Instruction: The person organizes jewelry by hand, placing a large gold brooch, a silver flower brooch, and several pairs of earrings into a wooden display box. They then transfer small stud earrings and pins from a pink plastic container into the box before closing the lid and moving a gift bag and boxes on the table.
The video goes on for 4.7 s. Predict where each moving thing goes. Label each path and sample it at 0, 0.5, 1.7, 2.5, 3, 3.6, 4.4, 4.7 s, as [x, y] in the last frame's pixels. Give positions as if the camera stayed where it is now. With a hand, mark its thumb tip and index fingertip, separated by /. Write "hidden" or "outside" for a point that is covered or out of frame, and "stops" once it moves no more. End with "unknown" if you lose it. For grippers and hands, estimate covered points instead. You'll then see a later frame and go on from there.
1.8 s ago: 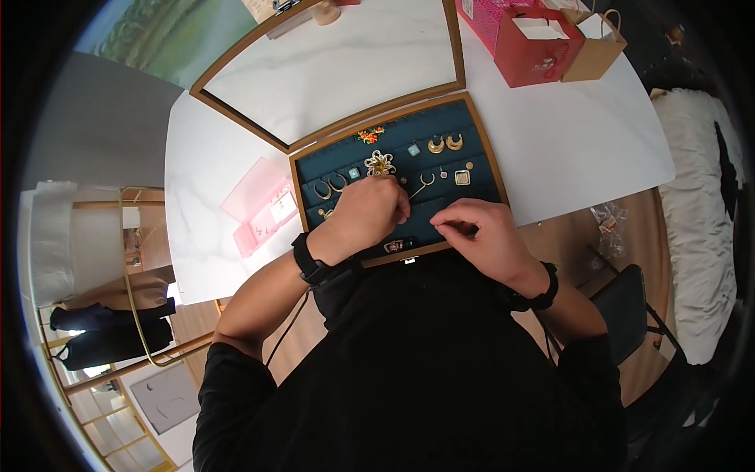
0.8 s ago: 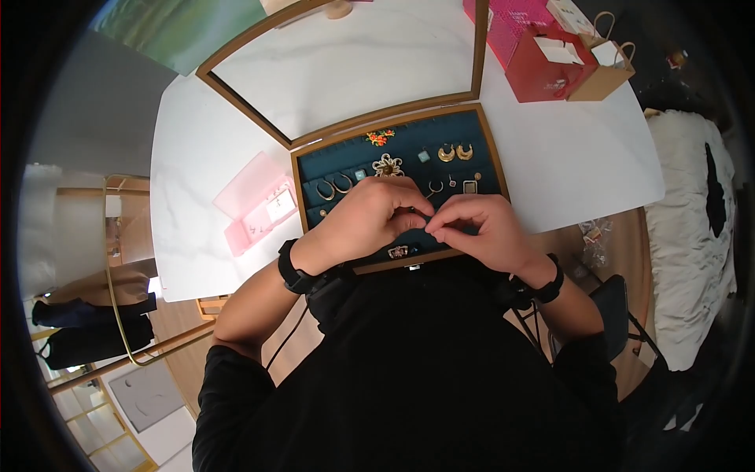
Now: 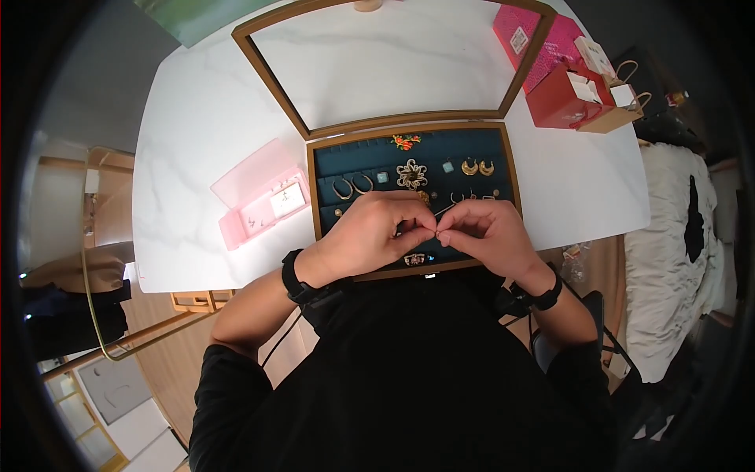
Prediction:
left hand: [424, 235]/[427, 231] [429, 221]/[431, 216] [348, 217]/[345, 208] [334, 220]/[328, 213] [332, 220]/[327, 213] [280, 206]/[273, 203] [243, 228]/[242, 225] [249, 227]/[243, 227]
right hand: [441, 237]/[438, 231] [445, 221]/[439, 224] [443, 231]/[446, 228] [442, 230]/[445, 228] [440, 233]/[446, 232] [442, 236]/[444, 230] [315, 235]/[311, 227] [309, 223]/[308, 214]

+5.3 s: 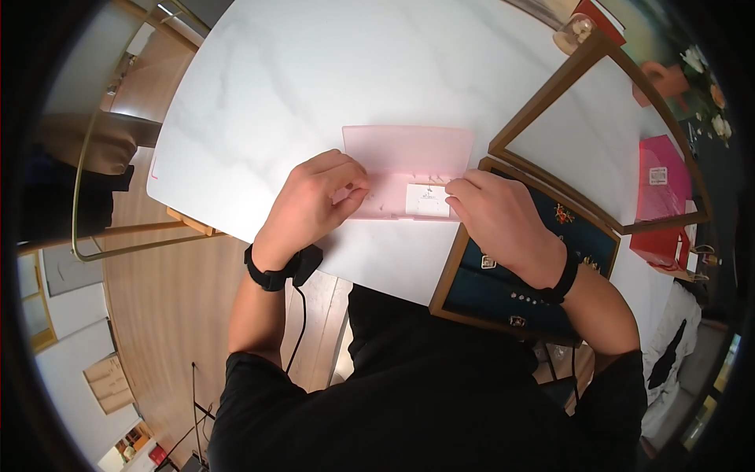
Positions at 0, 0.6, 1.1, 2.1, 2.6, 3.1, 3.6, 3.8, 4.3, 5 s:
small stud earring: hidden hidden hidden hidden [376, 228] [438, 250] [511, 282] [498, 288] hidden hidden
left hand: [357, 191]/[359, 186] [348, 201]/[357, 191] [354, 209]/[352, 201] [364, 218]/[354, 209] [371, 223]/[362, 218] [429, 249]/[434, 247] [500, 280]/[504, 277] [491, 286]/[493, 284] [483, 284]/[489, 281] [485, 277]/[487, 274]
right hand: [457, 202]/[462, 199] [449, 192]/[446, 186] [445, 182]/[446, 184] [450, 172]/[455, 172] [454, 180]/[459, 179] [514, 271]/[516, 268] [530, 296]/[533, 294] [533, 296]/[539, 293] [561, 300]/[564, 297] [557, 304]/[561, 301]

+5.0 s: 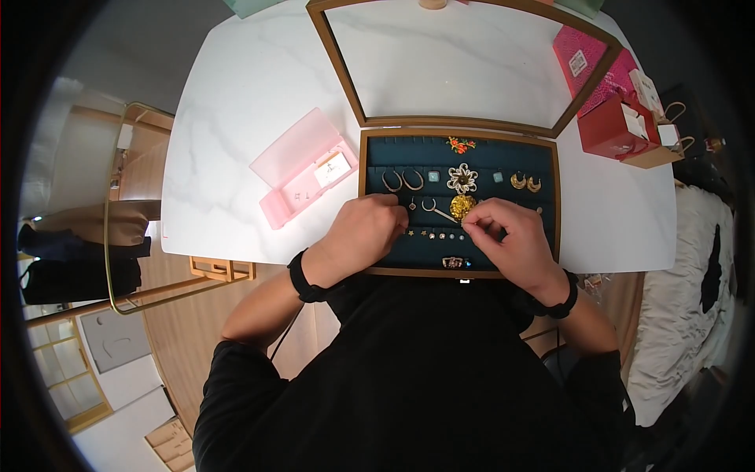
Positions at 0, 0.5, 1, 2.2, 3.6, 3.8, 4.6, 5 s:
small stud earring: hidden hidden hidden [426, 235] hidden hidden hidden [392, 233]
left hand: [397, 229]/[397, 225] [383, 225]/[387, 215] [393, 240]/[394, 232] [416, 243]/[419, 231] [380, 239]/[383, 234] [380, 238]/[385, 234] [387, 232]/[387, 228] [361, 215]/[369, 207]
right hand: [468, 227]/[469, 223] [456, 227]/[456, 223] [441, 231]/[442, 226] [437, 232]/[430, 235] [440, 228]/[431, 224] [439, 230]/[431, 225] stops

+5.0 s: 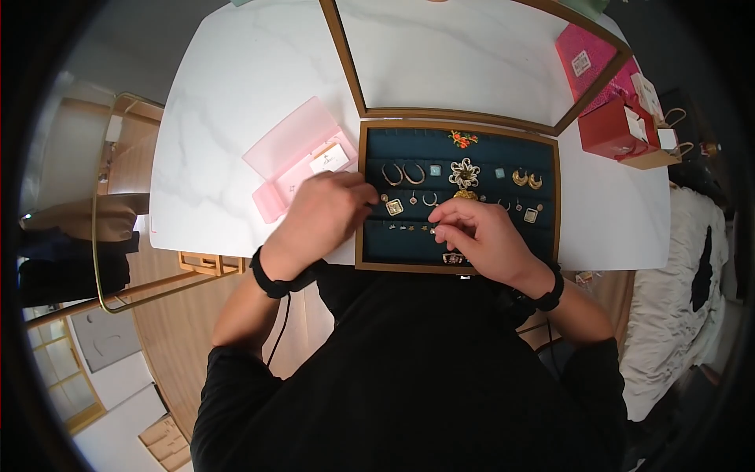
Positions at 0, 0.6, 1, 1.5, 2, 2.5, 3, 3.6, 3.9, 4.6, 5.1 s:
pink plastic container: [298, 163] [297, 157] [293, 162] [290, 164] [278, 159] [277, 156] [285, 164] [299, 159] stops
small stud earring: hidden hidden hidden hidden hidden hidden [298, 165] [388, 217] hidden hidden hidden
left hand: [361, 209]/[369, 200] [280, 203]/[277, 195] [280, 217]/[273, 210] [270, 217]/[263, 210] [273, 218]/[265, 213] [274, 217]/[266, 212] [275, 202]/[275, 193] [292, 193]/[291, 192] [297, 189]/[297, 186] [296, 200]/[296, 195] [335, 222]/[333, 218]
right hand: [439, 229]/[432, 221] [392, 185]/[391, 179] [335, 150]/[337, 146] [314, 169]/[311, 167] [300, 181]/[298, 181] [302, 180]/[303, 180] [308, 162]/[314, 160] [399, 220]/[400, 214] [387, 233]/[390, 226] [384, 232]/[391, 226] [391, 230]/[393, 226]

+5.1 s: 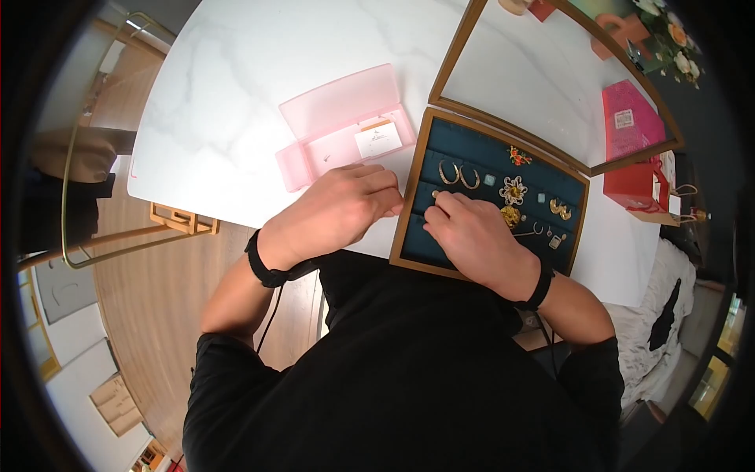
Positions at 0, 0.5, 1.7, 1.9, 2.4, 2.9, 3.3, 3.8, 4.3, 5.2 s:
pink plastic container: [346, 131] [346, 131] [346, 131] [346, 131] [346, 131] [346, 131] [346, 131] [346, 131] [346, 131] [330, 119]
small stud earring: [395, 211] [424, 220] hidden hidden hidden hidden hidden hidden hidden hidden
left hand: [389, 211]/[387, 206] [412, 225]/[413, 221] [410, 215]/[415, 212] [405, 204]/[413, 198] [412, 219]/[417, 208] [407, 222]/[410, 210] [410, 218]/[411, 211] [400, 171]/[401, 166] [309, 166]/[308, 160] [294, 178]/[289, 170]
right hand: [438, 231]/[443, 228] [434, 226]/[438, 221] [478, 223]/[483, 216] [479, 225]/[479, 215] [474, 230]/[476, 222] [467, 233]/[474, 229] [466, 238]/[470, 231] [462, 237]/[465, 228] [421, 164]/[423, 158] [339, 156]/[342, 155]

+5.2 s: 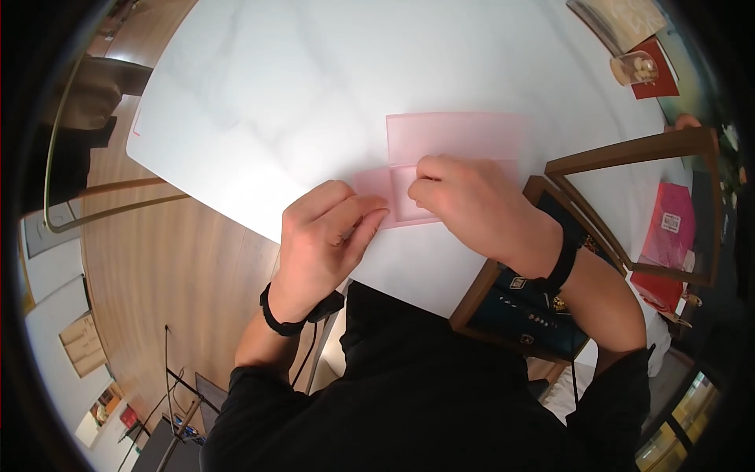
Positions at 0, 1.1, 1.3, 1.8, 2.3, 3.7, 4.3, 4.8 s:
pink plastic container: [442, 153] [443, 182] [443, 182] [451, 172] [450, 170] [450, 166] [449, 163] [439, 180]
small pearl stud earring: hidden [455, 268] [454, 282] hidden hidden hidden hidden [443, 218]
left hand: [376, 214]/[374, 205] [431, 263]/[427, 257] [439, 278]/[432, 267] [412, 210]/[414, 201] [397, 219]/[399, 211] [393, 212]/[397, 203] [387, 213]/[392, 205] [426, 220]/[428, 214]
right hand: [437, 202]/[441, 202] [458, 262]/[463, 262] [458, 267]/[463, 270] [473, 193]/[474, 189] [491, 199]/[492, 193] [425, 221]/[421, 219] [433, 218]/[439, 219] [449, 219]/[447, 220]

